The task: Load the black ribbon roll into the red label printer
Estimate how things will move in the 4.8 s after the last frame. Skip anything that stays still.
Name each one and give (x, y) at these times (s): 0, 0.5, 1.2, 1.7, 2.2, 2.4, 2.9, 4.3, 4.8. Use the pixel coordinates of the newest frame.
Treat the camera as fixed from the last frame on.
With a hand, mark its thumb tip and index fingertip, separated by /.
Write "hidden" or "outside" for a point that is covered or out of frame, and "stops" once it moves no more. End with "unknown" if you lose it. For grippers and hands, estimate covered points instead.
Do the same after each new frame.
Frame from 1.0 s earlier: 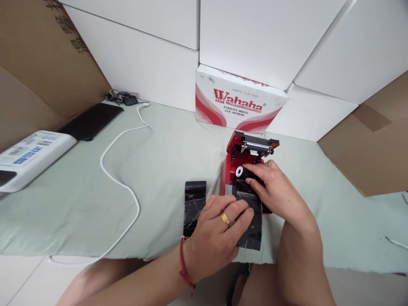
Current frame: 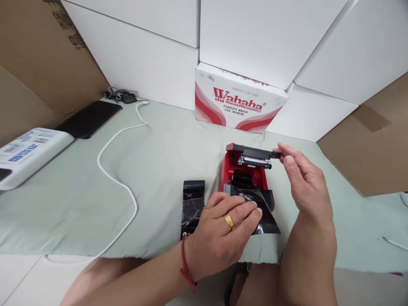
black ribbon roll with longer tail: (250, 196) (255, 187) (261, 194) (257, 189) (282, 158) (307, 168) (267, 218) stops
black ribbon roll with crinkled tail: (193, 204) (193, 204) (193, 204) (193, 204) (193, 204) (192, 212) (202, 182) (251, 185) (246, 188)
left hand: (247, 221)/(263, 214) (209, 189)/(234, 162) (227, 183)/(224, 159) (228, 185)/(222, 158) (201, 172)/(199, 165) (196, 186)/(194, 175) (200, 171)/(195, 171) (227, 212)/(248, 203) (243, 207)/(253, 208)
right hand: (282, 158)/(275, 146) (276, 193)/(262, 178) (274, 195)/(263, 177) (273, 196)/(256, 196) (318, 160)/(313, 164) (347, 162)/(348, 165) (294, 221)/(276, 203) (253, 174)/(246, 163) (254, 170)/(247, 165)

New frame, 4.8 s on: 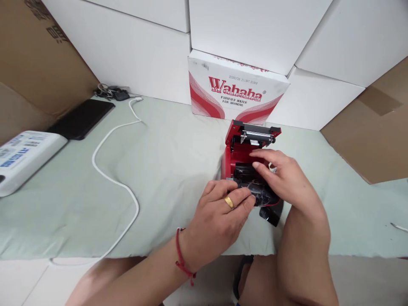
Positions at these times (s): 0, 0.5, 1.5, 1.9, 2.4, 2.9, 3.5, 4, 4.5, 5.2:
red label printer: (247, 163) (251, 165) (251, 175) (249, 174) (249, 168) stops
black ribbon roll with longer tail: (272, 212) (272, 212) (272, 212) (272, 212) (272, 212) (272, 212) (272, 212) (274, 193) (309, 222) (251, 185)
black ribbon roll with crinkled tail: (250, 181) (254, 183) (251, 179) (253, 179) (252, 177) (253, 163) (202, 217) (201, 235) stops
left hand: (247, 201)/(258, 202) (251, 207)/(263, 204) (218, 180)/(239, 165) (234, 179)/(220, 146) (233, 181)/(221, 151) (219, 158)/(216, 164) (209, 189)/(210, 180) (212, 177)/(214, 165) (216, 181)/(233, 172) (244, 224)/(263, 211)
right hand: (257, 162)/(250, 158) (273, 149)/(275, 126) (284, 184)/(267, 171) (269, 185)/(259, 173) (266, 183)/(250, 177) (279, 172)/(279, 153) (308, 171)/(305, 156) (280, 175)/(273, 171) (315, 214)/(296, 196) (251, 167)/(241, 158)

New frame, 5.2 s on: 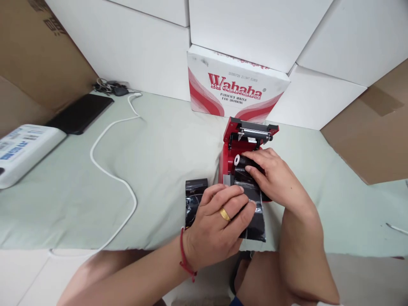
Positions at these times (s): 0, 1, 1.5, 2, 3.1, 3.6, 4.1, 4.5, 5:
red label printer: (245, 156) (247, 165) (247, 171) (247, 171) (240, 171) (229, 169) stops
black ribbon roll with longer tail: (247, 183) (252, 189) (252, 177) (255, 178) (252, 194) (255, 182) (250, 173) (302, 213) (276, 223)
black ribbon roll with crinkled tail: (194, 197) (194, 197) (194, 197) (194, 197) (194, 197) (194, 197) (197, 218) (201, 210) (209, 220)
left hand: (239, 220)/(258, 208) (255, 217)/(269, 208) (210, 180)/(236, 164) (220, 175)/(233, 167) (223, 179)/(213, 157) (205, 175)/(207, 172) (196, 194)/(202, 189) (201, 190)/(203, 185) (219, 218)/(212, 183)
right hand: (248, 165)/(239, 155) (272, 151)/(274, 126) (280, 181)/(265, 169) (275, 184)/(266, 168) (256, 206)/(243, 208) (253, 166)/(245, 165) (249, 166)/(241, 158) (305, 195)/(300, 184) (289, 197)/(280, 184)

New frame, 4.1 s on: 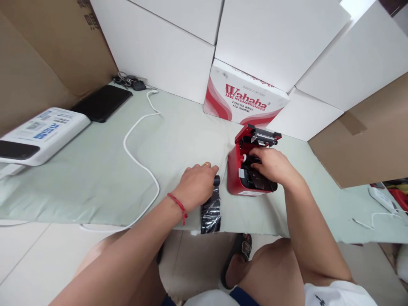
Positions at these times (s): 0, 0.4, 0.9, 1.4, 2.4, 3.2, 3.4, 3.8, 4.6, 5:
red label printer: (249, 160) (249, 160) (249, 160) (249, 160) (249, 160) (254, 160) (257, 166) (258, 164) (269, 158) (269, 158)
black ribbon roll with longer tail: (255, 170) (295, 202) (273, 212) stops
black ribbon roll with crinkled tail: (211, 204) (216, 197) (241, 194) (249, 194) (255, 177) (260, 178) (255, 172) (260, 181) (268, 154) (267, 170)
left hand: (209, 184)/(213, 181) (216, 181)/(217, 177) (250, 191)/(241, 169) (266, 192)/(255, 175) (256, 190)/(260, 190) (259, 188)/(266, 183) (246, 161)/(253, 157) (243, 172)/(243, 147) (242, 164)/(225, 149) (248, 143)/(244, 156)
right hand: (255, 164)/(248, 158) (299, 187)/(294, 181) (291, 184)/(286, 175) (259, 195)/(246, 186) (258, 158)/(252, 159) (268, 170)/(258, 158) (269, 172)/(258, 159) (264, 179)/(262, 159) (275, 150)/(269, 158) (273, 192)/(264, 189)

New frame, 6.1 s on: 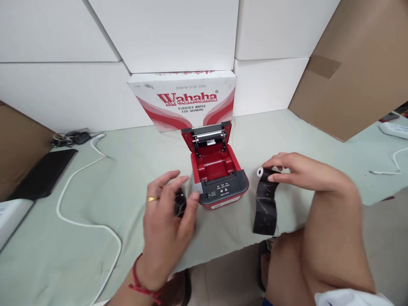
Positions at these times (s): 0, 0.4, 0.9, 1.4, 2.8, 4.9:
black ribbon roll with longer tail: (266, 196) (222, 197) (222, 185) (222, 186) (224, 191) (263, 179)
black ribbon roll with crinkled tail: (180, 203) (180, 203) (180, 203) (180, 203) (180, 203) (191, 202)
left hand: (193, 192)/(188, 179) (209, 210)/(213, 189) (209, 211)/(224, 201) (206, 210)/(221, 202) (200, 184)/(182, 159) (180, 184)/(174, 170)
right hand: (267, 178)/(259, 173) (223, 170)/(210, 166) (217, 164)/(205, 160) (219, 144)/(216, 124) (239, 184)/(224, 188) (283, 176)/(269, 172)

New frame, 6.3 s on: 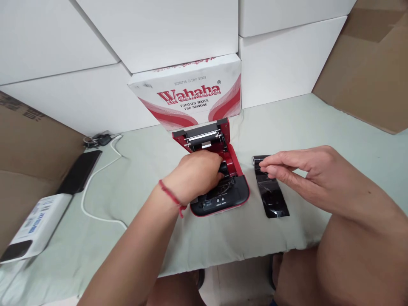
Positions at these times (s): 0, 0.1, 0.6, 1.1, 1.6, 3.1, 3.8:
black ribbon roll with crinkled tail: (217, 180) (219, 179) (220, 186) (221, 188) (221, 195) (218, 199) (221, 165)
left hand: (215, 173)/(215, 172) (218, 172)/(221, 169) (214, 214)/(226, 208) (214, 217)/(227, 212) (216, 221)/(230, 214) (194, 191)/(176, 163) (194, 192)/(187, 178)
right hand: (268, 171)/(258, 171) (260, 158)/(251, 155) (226, 165)/(217, 128) (224, 171)/(212, 143) (219, 170)/(216, 174) (231, 190)/(220, 199) (229, 166)/(226, 170)

